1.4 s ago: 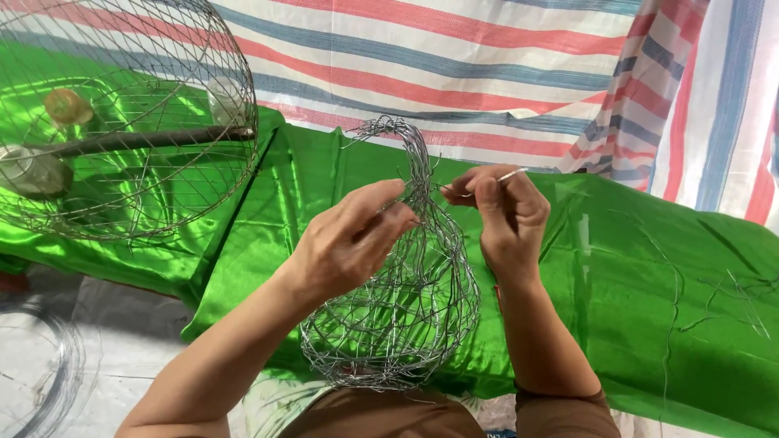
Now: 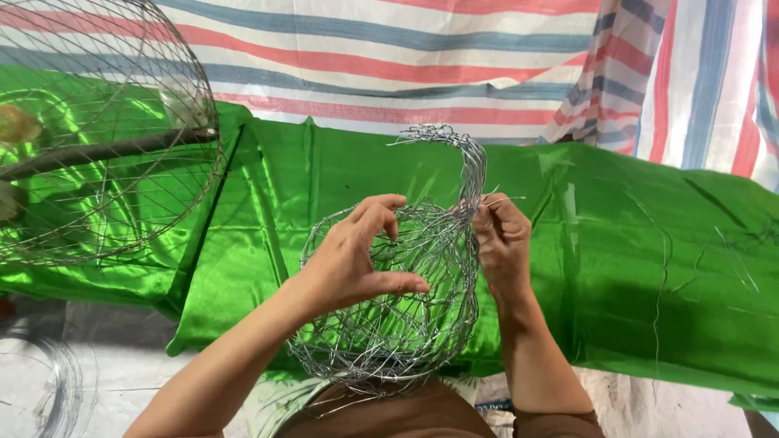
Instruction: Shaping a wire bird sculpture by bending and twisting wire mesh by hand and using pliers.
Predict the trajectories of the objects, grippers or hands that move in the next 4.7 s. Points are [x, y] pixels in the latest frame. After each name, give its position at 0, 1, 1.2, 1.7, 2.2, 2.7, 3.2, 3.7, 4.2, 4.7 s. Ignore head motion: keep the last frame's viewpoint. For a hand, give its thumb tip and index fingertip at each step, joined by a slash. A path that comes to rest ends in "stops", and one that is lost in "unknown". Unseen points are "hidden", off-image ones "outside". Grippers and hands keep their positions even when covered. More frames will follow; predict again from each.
silver wire bird sculpture: [392, 280] [390, 279] [390, 278] [381, 281] [376, 280] [374, 280] [373, 280] [368, 282] [366, 284] [365, 289]
short piece of silver wire: [489, 203] hidden hidden hidden hidden [397, 229] [399, 235] [394, 241] [393, 237] [397, 235]
left hand: [426, 295]/[392, 243] [421, 273]/[390, 248] [422, 274]/[393, 251] [415, 272]/[391, 238] [405, 267]/[397, 225] [407, 275]/[403, 226] [395, 254]/[402, 232] [388, 247]/[398, 237] [391, 239]/[394, 236] [392, 229]/[389, 233]
right hand: [475, 209]/[473, 223] [473, 284]/[462, 265] [459, 290]/[443, 211] [417, 286]/[398, 209] [408, 281]/[395, 207] [399, 263]/[404, 227] [400, 254]/[402, 227] [395, 251]/[400, 238] [395, 249]/[408, 245] [401, 282]/[399, 244]

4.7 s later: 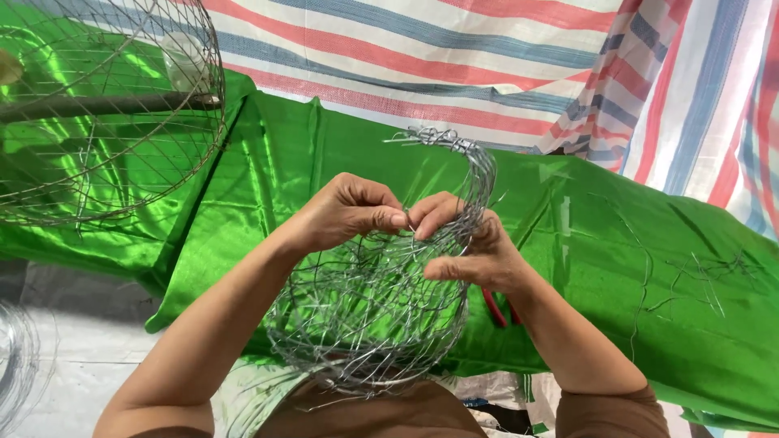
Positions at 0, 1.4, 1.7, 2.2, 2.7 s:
silver wire bird sculpture: [376, 280] [353, 298] [344, 303] [341, 305] [347, 302]
short piece of silver wire: [411, 227] [404, 236] [399, 237] [402, 238] hidden
left hand: [408, 221]/[403, 225] [404, 233]/[394, 233] [396, 238]/[389, 236] [403, 242]/[396, 241] [377, 237]/[376, 224]
right hand: [418, 276]/[417, 237] [403, 264]/[410, 263] [397, 268]/[404, 257] [396, 273]/[401, 262] [400, 255]/[403, 249]

